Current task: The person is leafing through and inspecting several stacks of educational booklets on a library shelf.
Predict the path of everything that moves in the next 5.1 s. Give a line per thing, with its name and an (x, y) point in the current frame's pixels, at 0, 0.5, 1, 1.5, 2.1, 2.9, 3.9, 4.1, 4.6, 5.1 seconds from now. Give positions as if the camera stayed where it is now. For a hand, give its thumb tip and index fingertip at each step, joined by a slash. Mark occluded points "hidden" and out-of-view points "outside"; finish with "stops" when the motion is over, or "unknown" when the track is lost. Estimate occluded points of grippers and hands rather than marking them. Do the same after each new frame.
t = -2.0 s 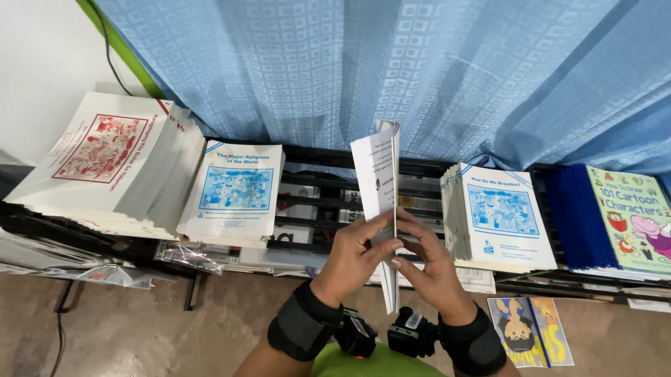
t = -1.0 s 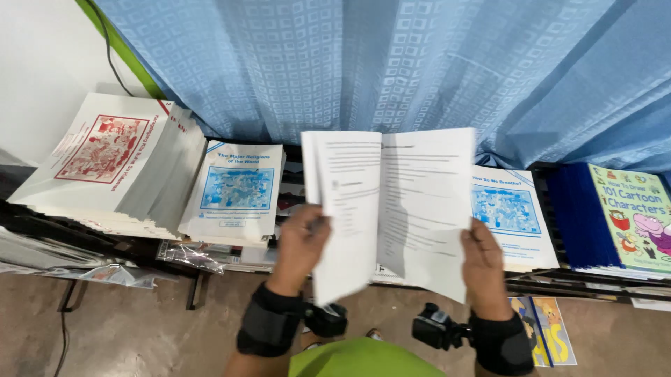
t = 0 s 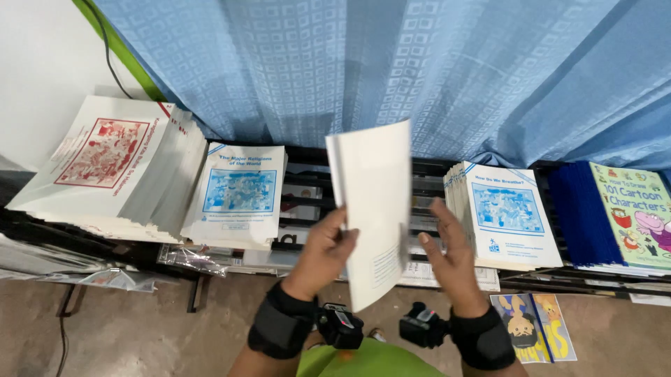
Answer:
white and blue Self-Discipline booklet: (373, 209) (377, 201) (444, 213) (511, 232) (495, 220) (516, 216) stops
white and blue Major Religions of the World booklet: (238, 194) (238, 194) (238, 194) (238, 194) (238, 194) (238, 194) (279, 197) (319, 186) (409, 183) (430, 180)
left hand: (357, 234)/(361, 202) (340, 224)/(333, 193) (413, 241)/(426, 204) (477, 237)/(477, 222) (466, 231)/(461, 215) (273, 226)/(243, 214) (254, 233)/(247, 220) (274, 230)/(275, 208) (382, 223)/(374, 181) (446, 231)/(425, 189)
right hand: (423, 236)/(433, 206) (427, 245)/(420, 232) (466, 262)/(489, 246) (548, 268)/(565, 255) (532, 249)/(544, 238) (494, 240)/(496, 232) (324, 223)/(325, 216) (370, 223)/(365, 217) (428, 226)/(424, 215) (425, 256)/(428, 196)

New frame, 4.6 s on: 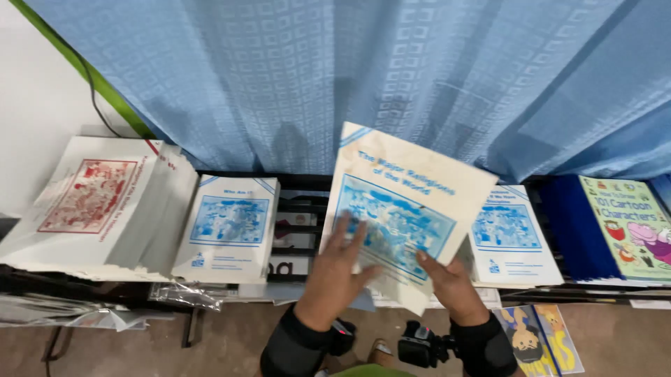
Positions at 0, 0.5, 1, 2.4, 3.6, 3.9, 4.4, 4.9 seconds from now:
white and blue Major Religions of the World booklet: (396, 220) (420, 224) (406, 227) (398, 244) (381, 241) (393, 251) (409, 245) (401, 240)
left hand: (372, 260)/(360, 218) (437, 270)/(413, 223) (351, 266)/(356, 233) (397, 264)/(402, 238) (389, 262)/(383, 231) (407, 263)/(393, 230) (410, 267)/(412, 232) (379, 258)/(382, 241)
right hand: (422, 255)/(416, 243) (419, 294)/(418, 229) (434, 247)/(428, 230) (406, 282)/(406, 237) (416, 262)/(408, 240) (409, 279)/(404, 241) (409, 289)/(414, 242) (451, 254)/(447, 239)

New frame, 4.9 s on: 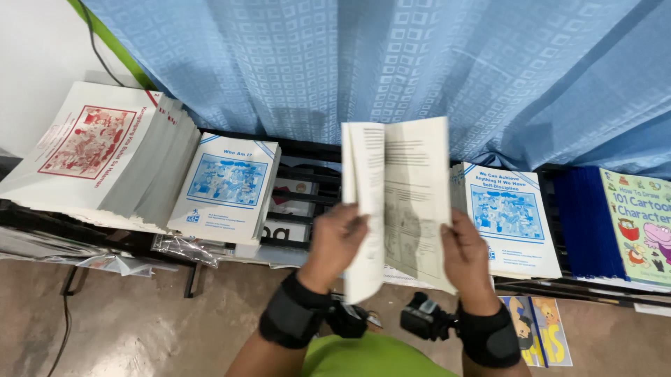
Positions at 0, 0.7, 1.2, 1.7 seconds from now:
white and blue Major Religions of the World booklet: (388, 204) (424, 209) (435, 205) (354, 200)
left hand: (368, 223)/(373, 208) (406, 234)/(418, 200) (442, 226)/(438, 197) (314, 218)/(314, 196)
right hand: (443, 228)/(441, 212) (446, 238)/(443, 220) (439, 241)/(442, 204) (427, 218)/(425, 203)

